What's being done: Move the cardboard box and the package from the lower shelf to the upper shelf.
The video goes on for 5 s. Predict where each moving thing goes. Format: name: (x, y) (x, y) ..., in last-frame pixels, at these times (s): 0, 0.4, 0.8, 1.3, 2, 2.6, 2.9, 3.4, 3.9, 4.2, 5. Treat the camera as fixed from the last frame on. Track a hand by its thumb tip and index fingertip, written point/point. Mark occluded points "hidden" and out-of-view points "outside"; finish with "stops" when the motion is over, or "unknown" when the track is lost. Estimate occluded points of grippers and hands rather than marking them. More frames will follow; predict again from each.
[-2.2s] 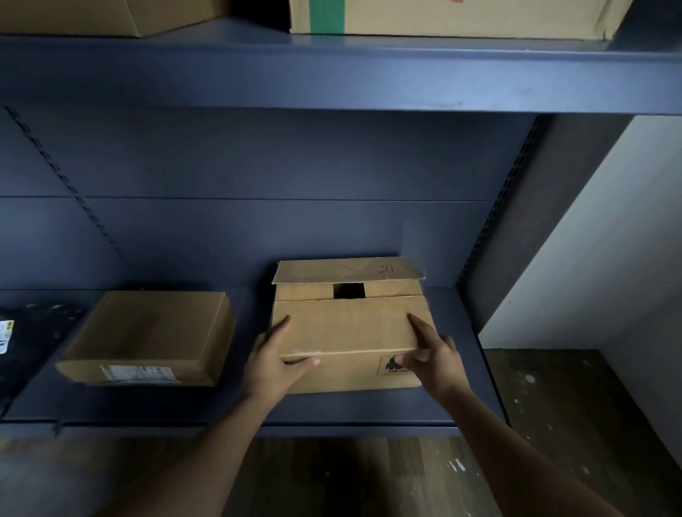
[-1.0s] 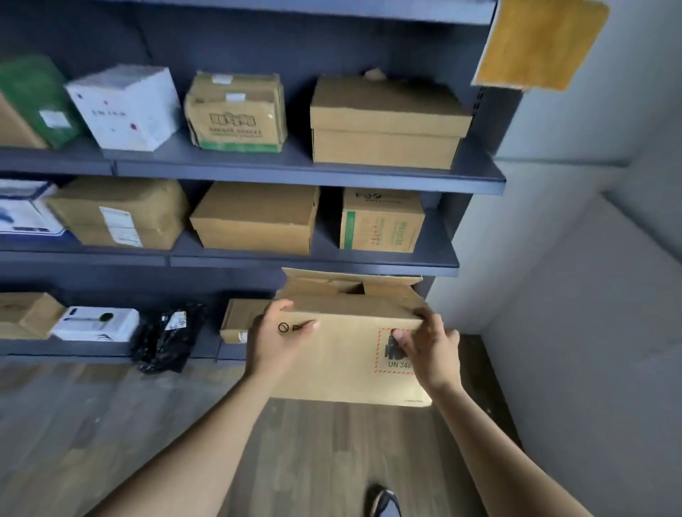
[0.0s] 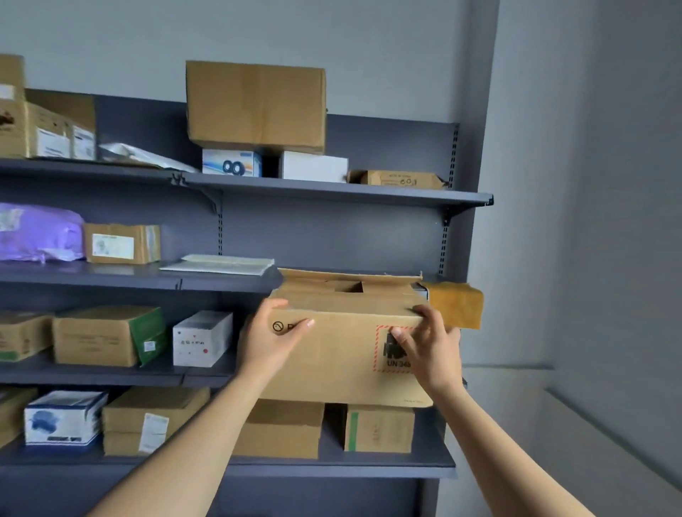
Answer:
open-flap PICO cardboard box: (350, 343) (362, 273) (364, 262) (360, 257) (360, 254) (367, 254) stops
left hand: (311, 320)/(289, 302) (332, 250)/(312, 238) (345, 240)/(327, 232) (343, 235)/(329, 228) (334, 252)/(320, 225) (323, 259)/(311, 248) (266, 270)/(257, 259) (221, 338)/(218, 331) (235, 431)/(230, 437) (226, 506)/(217, 509) outside
right hand: (393, 327)/(413, 306) (402, 255)/(420, 239) (397, 246)/(410, 235) (391, 239)/(402, 231) (389, 249)/(408, 230) (345, 259)/(358, 247) (281, 270)/(297, 258) (231, 340)/(251, 328) (238, 442)/(252, 438) (235, 512)/(256, 507) outside

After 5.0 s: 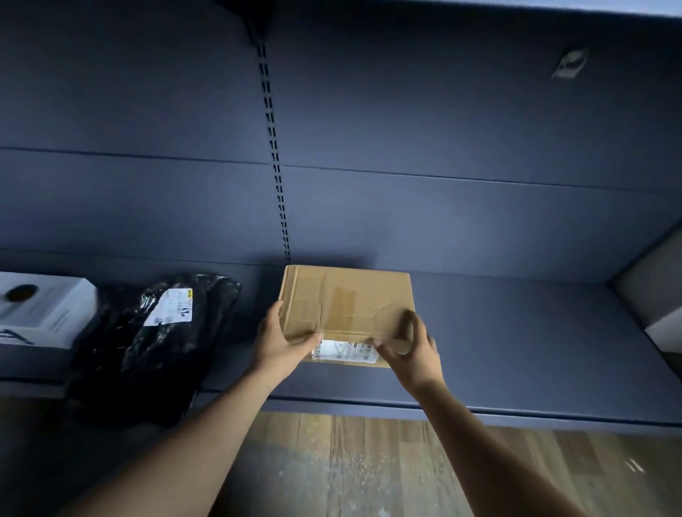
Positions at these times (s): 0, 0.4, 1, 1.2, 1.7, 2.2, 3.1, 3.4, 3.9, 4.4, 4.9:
flat taped cardboard box with shipping label: (346, 314) (337, 334) hidden hidden hidden hidden hidden hidden hidden hidden hidden
left hand: (321, 337)/(282, 303) (297, 356)/(269, 317) unknown
right hand: (373, 341)/(409, 310) (385, 347)/(405, 315) unknown

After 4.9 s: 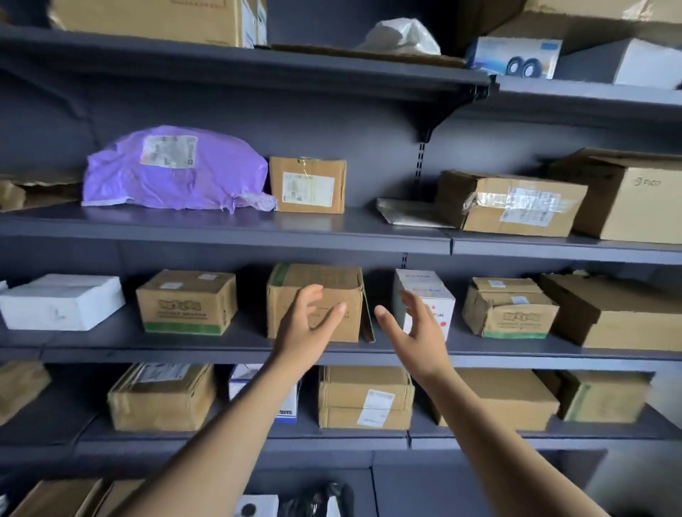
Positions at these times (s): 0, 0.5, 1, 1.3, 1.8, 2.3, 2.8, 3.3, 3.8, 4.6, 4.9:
black plastic mailer package: (318, 502) (318, 502) (318, 502) (318, 502) outside outside outside (438, 437) (469, 294) (405, 195) (399, 207)
left hand: (345, 304)/(326, 288) (336, 427)/(323, 415) (320, 516)/(309, 507) outside outside outside outside (429, 423)/(423, 407) (474, 285)/(472, 267) (396, 198)/(394, 183) (391, 206)/(384, 194)
right hand: (378, 308)/(399, 289) (351, 438)/(367, 423) outside/(351, 505) outside outside outside outside (457, 427)/(465, 404) (502, 300)/(509, 272) (426, 200)/(435, 182) (415, 209)/(423, 195)

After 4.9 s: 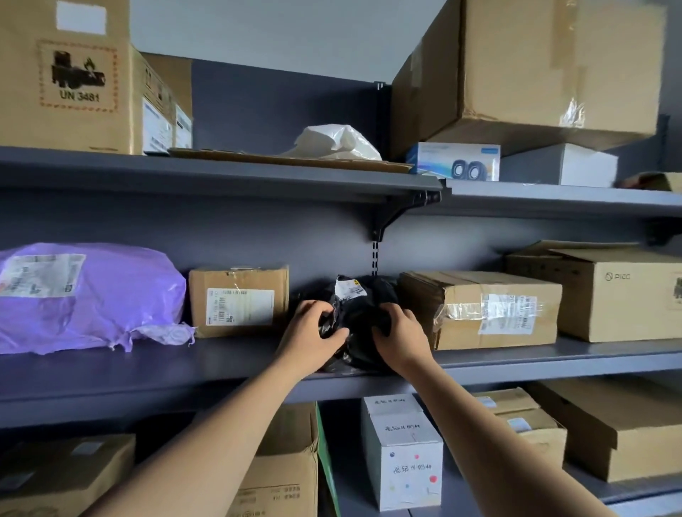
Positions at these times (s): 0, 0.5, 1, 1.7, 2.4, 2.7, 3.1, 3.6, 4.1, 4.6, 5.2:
left hand: (344, 328)/(334, 312) (348, 333)/(330, 312) (326, 394)/(304, 359) outside outside outside outside outside outside outside outside
right hand: (375, 328)/(382, 307) (371, 335)/(391, 312) (371, 388)/(393, 351) outside/(118, 467) outside outside outside outside outside outside outside

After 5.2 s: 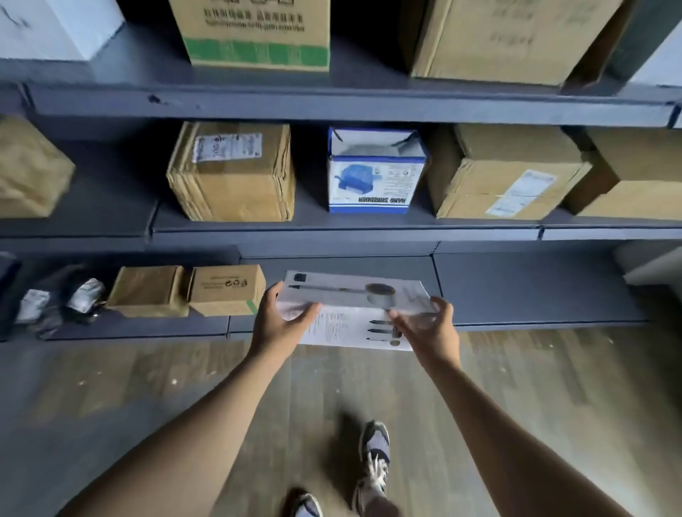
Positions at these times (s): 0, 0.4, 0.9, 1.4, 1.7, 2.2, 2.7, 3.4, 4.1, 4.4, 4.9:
white product box with gadget picture: (354, 310) (402, 293) (674, 12) hidden hidden outside outside outside outside outside outside
left hand: (317, 305)/(283, 283) (347, 275)/(279, 241) outside unknown
right hand: (389, 314)/(426, 301) (460, 291)/(492, 268) outside unknown

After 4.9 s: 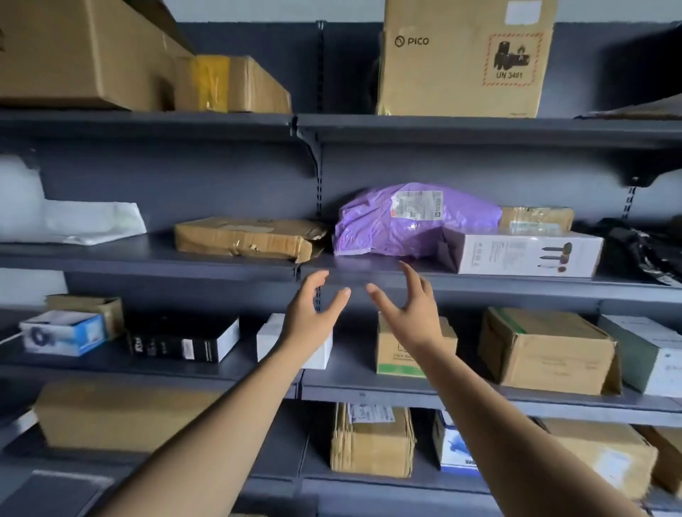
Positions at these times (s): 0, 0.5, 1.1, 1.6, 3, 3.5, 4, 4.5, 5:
small cardboard box with green stripe: outside outside outside outside outside (328, 365) (356, 261) (380, 242) (378, 240)
left hand: (345, 290)/(330, 273) (321, 434)/(309, 421) outside outside (288, 499)/(252, 490) (266, 343)/(227, 327) (305, 236)/(282, 224) (352, 222)/(329, 191) (350, 222)/(328, 195)
right hand: (371, 288)/(400, 262) (333, 442)/(358, 419) outside outside (335, 516)/(367, 501) (331, 360)/(376, 339) (373, 231)/(416, 222) (408, 210)/(445, 197) (402, 211)/(433, 198)

